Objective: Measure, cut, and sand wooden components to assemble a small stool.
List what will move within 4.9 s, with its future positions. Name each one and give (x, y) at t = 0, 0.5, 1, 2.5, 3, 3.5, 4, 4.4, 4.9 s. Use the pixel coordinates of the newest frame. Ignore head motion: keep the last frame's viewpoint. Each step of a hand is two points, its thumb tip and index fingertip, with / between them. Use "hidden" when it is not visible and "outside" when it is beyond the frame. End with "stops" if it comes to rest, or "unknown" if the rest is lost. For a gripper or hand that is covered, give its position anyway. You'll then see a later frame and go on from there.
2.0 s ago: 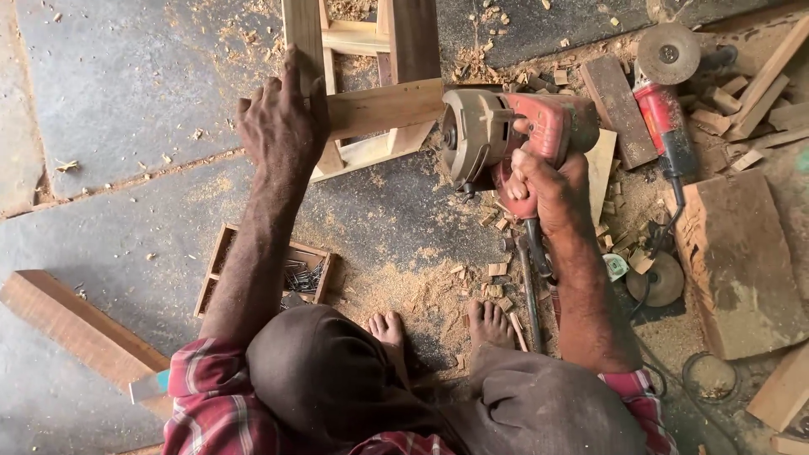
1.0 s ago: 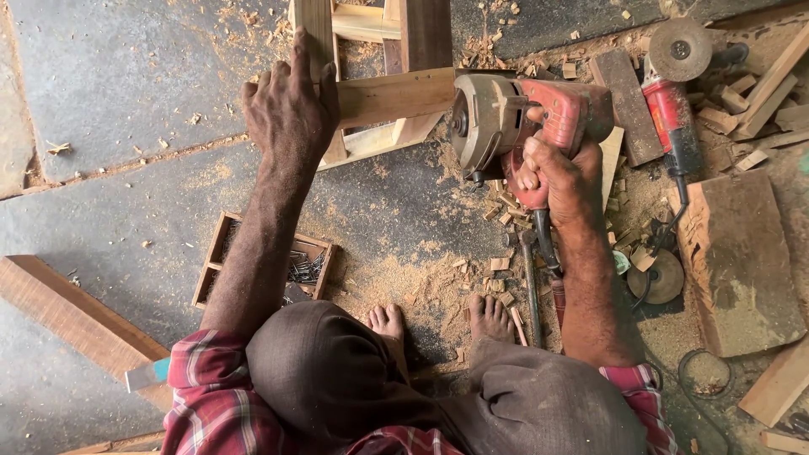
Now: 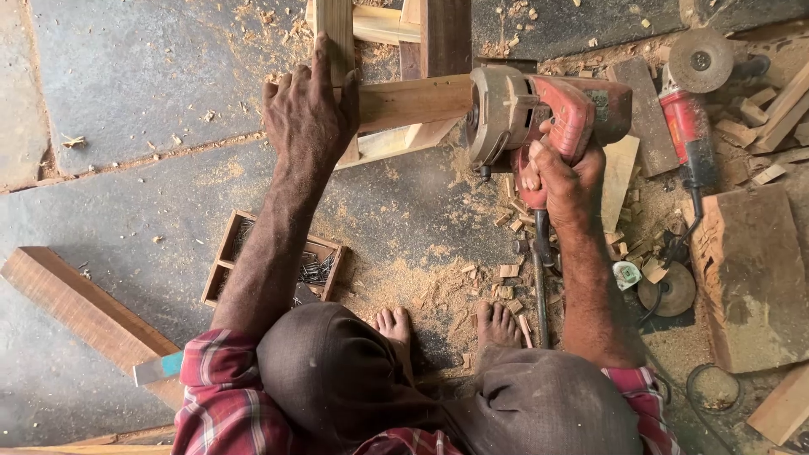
wooden stool frame: (394, 78) (394, 76) (398, 82) (393, 88) (366, 56) (377, 57) (390, 58) (429, 75) (443, 80)
red circular saw: (546, 120) (565, 114) (553, 116) (545, 130) (594, 164) (645, 168) (608, 179) (599, 182) (590, 178)
left hand: (351, 75)/(314, 35) (349, 77)/(314, 37) (357, 76)/(321, 35) (355, 72)/(316, 32) outside unknown
right hand: (537, 148)/(544, 131) (560, 143)/(562, 110) (545, 137)/(546, 108) (544, 153)/(545, 127) (595, 195)/(594, 166) (658, 194)/(662, 168) (617, 195)/(611, 189) (606, 202)/(606, 170) (592, 200)/(592, 170)

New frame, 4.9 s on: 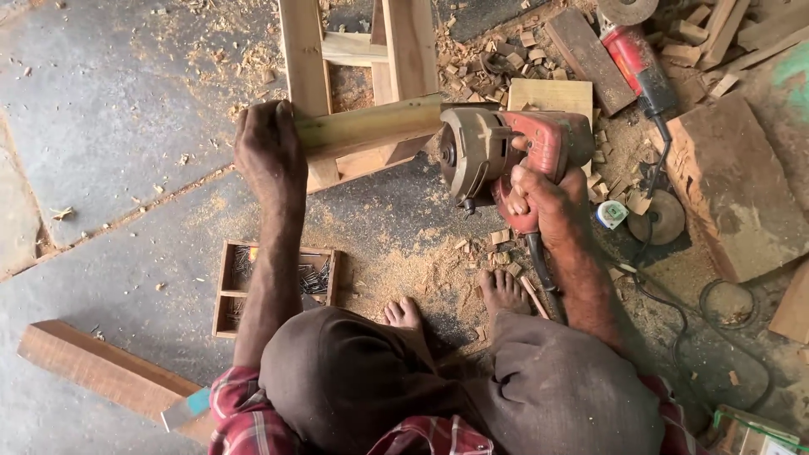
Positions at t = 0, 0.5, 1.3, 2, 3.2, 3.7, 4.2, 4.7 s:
red circular saw: (513, 154) (513, 155) (515, 150) (516, 145) (517, 132) (510, 136) (521, 114) (521, 142)
left hand: (280, 107)/(284, 113) (282, 111)/(283, 118) (280, 111)/(283, 118) (283, 111)/(286, 115) (279, 107)/(282, 112) (285, 105)/(288, 111) (288, 114)/(291, 118) (266, 125)/(276, 122)
right hand: (518, 174)/(515, 146) (518, 171)/(515, 145) (517, 167)/(514, 141) (515, 175)/(515, 155) (527, 159)/(526, 129) (510, 163)/(511, 135) (512, 131)/(509, 108) (514, 167)/(511, 140)

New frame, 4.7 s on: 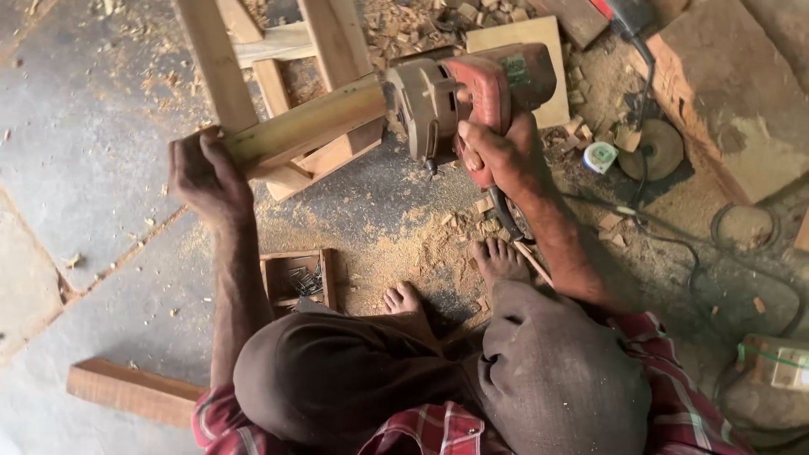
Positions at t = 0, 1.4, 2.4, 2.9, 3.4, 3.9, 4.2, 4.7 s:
wooden stool frame: (288, 88) (251, 91) (248, 105) (247, 110) (261, 95) (244, 121) (297, 92) (203, 123)
red circular saw: (470, 101) (511, 129) (744, 58) (725, 58) (740, 78) (694, 112) stops
left hand: (201, 134)/(215, 129) (172, 163)/(193, 156) unknown
right hand: (465, 130)/(459, 102) (506, 148)/(501, 117) (756, 73)/(756, 56) (723, 72)/(721, 59) (747, 86)/(755, 83) (472, 168)/(482, 144) (443, 176)/(447, 148) (481, 176)/(484, 150)

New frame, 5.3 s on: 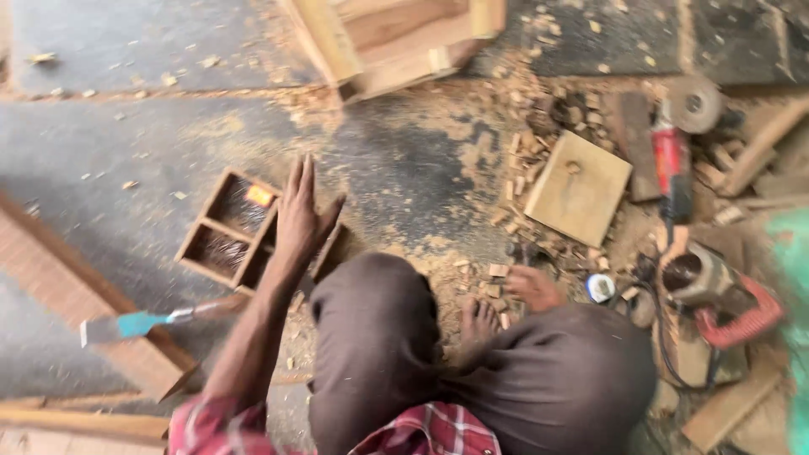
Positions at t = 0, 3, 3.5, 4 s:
left hand: (342, 198)/(305, 156) outside outside outside

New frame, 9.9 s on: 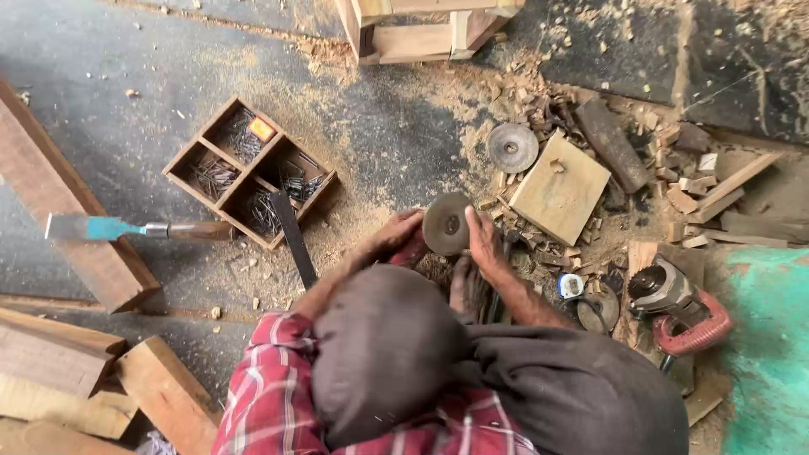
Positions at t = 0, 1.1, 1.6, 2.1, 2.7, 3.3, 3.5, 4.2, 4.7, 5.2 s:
red angle grinder with disc: (420, 240) (424, 241) (426, 269) (421, 252) (422, 239) (419, 241) (415, 247) (414, 249) (420, 247) (426, 243)
left hand: (422, 216)/(429, 224) (438, 223)/(438, 227) (440, 229)/(436, 230) (439, 219)/(436, 221) (436, 219)/(442, 221) (431, 222)/(436, 221) (430, 228)/(437, 225) (429, 233)/(439, 223) (436, 215)/(433, 228) (450, 200)/(446, 199)
right hand: (466, 217)/(464, 218) (448, 188)/(456, 208) (476, 192)/(476, 197) (475, 174)/(478, 177) (455, 226)/(467, 215) (452, 223)/(465, 205) (438, 238)/(449, 220) (453, 222)/(458, 213) (467, 230)/(463, 209) (459, 228)/(464, 209)

